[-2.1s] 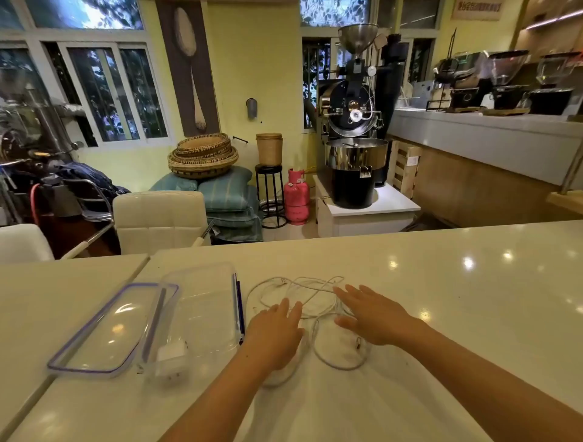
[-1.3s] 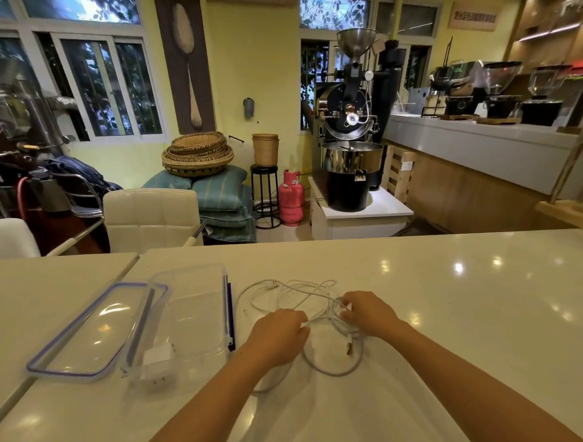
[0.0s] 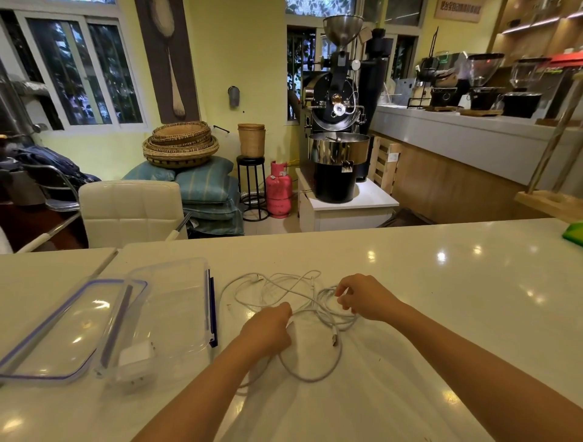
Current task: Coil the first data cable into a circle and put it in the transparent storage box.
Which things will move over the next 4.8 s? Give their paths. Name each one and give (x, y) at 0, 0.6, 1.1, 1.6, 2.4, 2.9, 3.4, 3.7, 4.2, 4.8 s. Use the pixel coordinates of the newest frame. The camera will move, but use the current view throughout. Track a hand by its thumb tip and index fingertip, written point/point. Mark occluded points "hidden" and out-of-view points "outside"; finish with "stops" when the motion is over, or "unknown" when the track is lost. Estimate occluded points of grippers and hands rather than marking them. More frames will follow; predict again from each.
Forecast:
light grey USB cable: (296, 328) (286, 331) (284, 332) (285, 311) (247, 257) (238, 219) (268, 160) (279, 186) (246, 225) (268, 174)
left hand: (284, 331)/(289, 315) (283, 329)/(294, 309) (280, 310)/(285, 302) (286, 336)/(289, 320) (299, 147)/(314, 159) (229, 169)/(229, 188) (255, 190)/(259, 224) (281, 165)/(294, 190) (257, 171)/(257, 189) (268, 183)/(280, 215)
right hand: (337, 294)/(334, 292) (325, 315)/(324, 316) (319, 299)/(319, 294) (309, 222)/(292, 218) (237, 206)/(224, 213) (248, 218)/(248, 232) (275, 143)/(282, 147) (255, 183)/(258, 176) (252, 240)/(243, 247) (281, 151)/(285, 152)

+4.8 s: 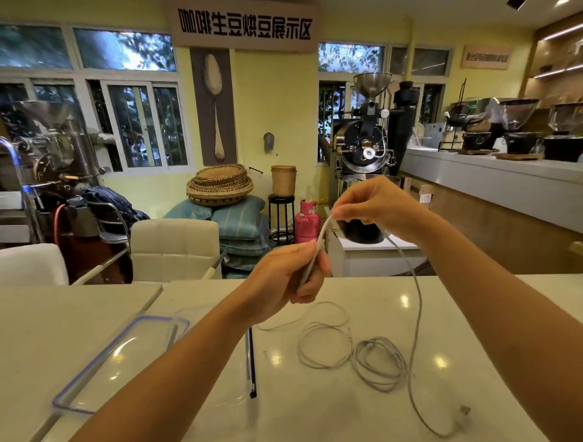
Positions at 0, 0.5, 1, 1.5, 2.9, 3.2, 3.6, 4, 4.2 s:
light grey USB cable: (321, 237) (310, 250) (310, 271) (325, 257) (317, 263) (300, 263) (289, 268) (296, 292) (296, 298)
left hand: (319, 244)/(330, 275) (322, 218)/(327, 246) (312, 263)/(314, 285) (326, 234)/(341, 269) (311, 232)/(329, 263) (302, 229)/(311, 255) (295, 236)/(306, 266) (308, 254)/(321, 292) (318, 268)/(315, 297)
right hand: (329, 212)/(335, 215) (290, 271)/(289, 282) (313, 269)/(319, 276) (326, 220)/(324, 233) (325, 243)/(322, 254) (301, 282)/(303, 298) (294, 296)/(285, 303) (296, 286)/(292, 284) (302, 293)/(303, 287)

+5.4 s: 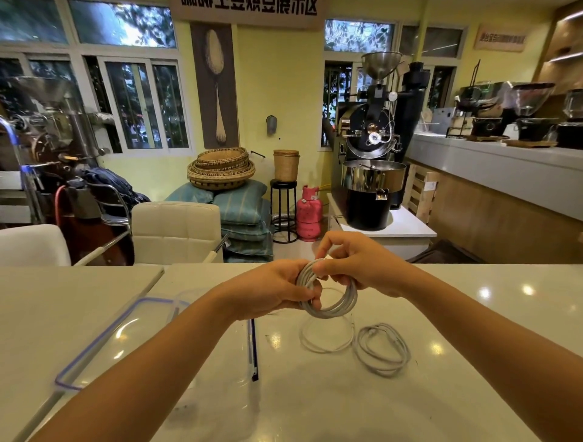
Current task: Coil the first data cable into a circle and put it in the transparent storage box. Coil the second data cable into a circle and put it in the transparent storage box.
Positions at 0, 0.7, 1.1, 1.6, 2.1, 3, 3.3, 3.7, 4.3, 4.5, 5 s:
light grey USB cable: (326, 289) (323, 277) (322, 279) (298, 276) (231, 291) (194, 324) (197, 327) (196, 318) (196, 318) (196, 318) hidden
thin white USB cable: (326, 332) (326, 332) (326, 332) (326, 332) (326, 332) (326, 332) (326, 332) (326, 332) (322, 326) (323, 323) (337, 286)
left hand: (315, 295)/(332, 282) (314, 269)/(326, 266) (312, 269)/(322, 266) (292, 264)/(300, 265) (232, 273)/(234, 273) (202, 320)/(199, 316) (202, 313)/(199, 316) (211, 297)/(212, 290) (267, 296)/(272, 282) (288, 297)/(284, 271) (323, 225)/(341, 243)
right hand: (307, 264)/(315, 262) (319, 266)/(329, 265) (314, 264)/(316, 250) (300, 268)/(298, 260) (240, 276)/(248, 263) (210, 318)/(212, 310) (213, 317)/(212, 317) (236, 275)/(231, 267) (296, 308)/(293, 308) (305, 289)/(296, 290) (337, 217)/(333, 219)

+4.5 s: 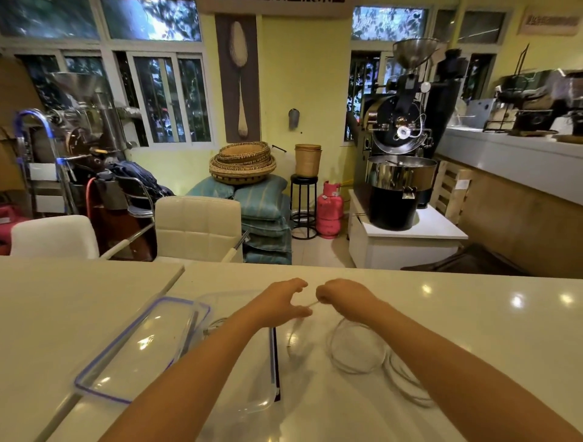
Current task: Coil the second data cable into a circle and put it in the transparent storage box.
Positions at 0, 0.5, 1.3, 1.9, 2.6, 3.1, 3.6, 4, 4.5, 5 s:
thin white USB cable: (351, 339) (376, 307) (330, 266) (377, 242) (343, 257) (372, 259) (386, 257) (343, 231) (368, 261) (372, 245)
left hand: (313, 308)/(308, 278) (359, 235)/(380, 257) (333, 223)/(342, 237) (373, 255)/(397, 287) (352, 211)/(361, 239) (369, 241)/(381, 282) (398, 210)/(399, 241) (360, 199)/(366, 229) (371, 238)/(372, 274) (385, 208)/(388, 240)
right hand: (331, 298)/(321, 299) (373, 223)/(368, 227) (335, 266)/(327, 276) (373, 215)/(379, 219) (329, 282)/(316, 293) (378, 223)/(384, 228) (362, 235)/(369, 242) (327, 273)/(313, 276) (388, 220)/(389, 225) (351, 253)/(353, 265)

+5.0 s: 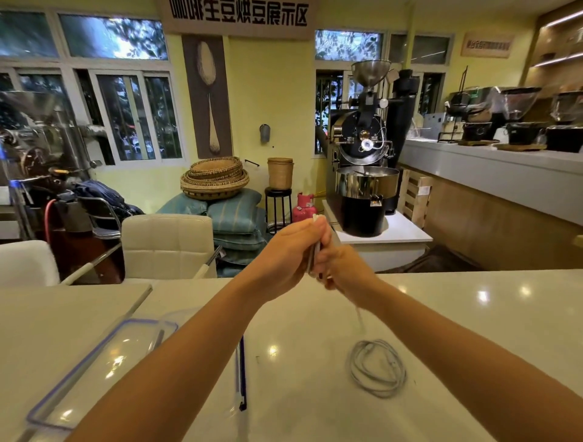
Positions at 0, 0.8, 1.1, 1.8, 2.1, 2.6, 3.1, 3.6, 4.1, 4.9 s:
thin white USB cable: (314, 251) (306, 279) (313, 267) (281, 265) (292, 293) (295, 302) (313, 292) (315, 292) (315, 295) (301, 297)
left hand: (327, 217)/(328, 246) (322, 249)/(318, 286) (332, 255)/(315, 279) (295, 234)/(294, 258) (315, 261)/(312, 289) (322, 297)/(319, 294) (314, 268)/(327, 280) (311, 269)/(325, 279) (308, 277)/(325, 280) (300, 272)/(308, 282)
right hand: (307, 259)/(306, 271) (317, 243)/(320, 247) (330, 223)/(325, 228) (288, 295)/(289, 299) (293, 279)/(293, 277) (303, 281)/(308, 288) (307, 262)/(318, 277) (322, 283)/(310, 282) (308, 288)/(314, 288) (312, 287)/(304, 274)

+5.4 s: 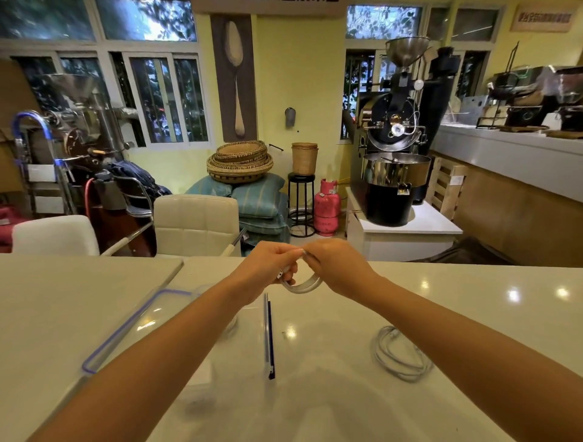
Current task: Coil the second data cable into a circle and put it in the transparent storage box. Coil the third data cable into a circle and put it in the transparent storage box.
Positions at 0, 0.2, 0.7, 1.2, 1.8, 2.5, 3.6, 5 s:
thin white USB cable: (301, 272) (271, 277) (236, 316) (245, 318) (246, 316) (250, 327) (250, 327) hidden
grey data cable: (401, 355) (401, 355) (401, 355) (401, 355) (401, 355) (401, 355) (410, 350) (353, 331)
left hand: (304, 248)/(314, 257) (278, 254)/(282, 261) (226, 303)/(223, 303) (234, 308)/(230, 311) (234, 314)/(230, 310) (301, 271)/(302, 276) (380, 324)/(377, 326) (364, 211)/(376, 215)
right hand: (302, 249)/(303, 252) (276, 251)/(278, 257) (232, 299)/(237, 291) (238, 301)/(236, 298) (249, 291)/(237, 290) (365, 276)/(360, 269) (409, 326)/(416, 333) (346, 296)/(336, 301)

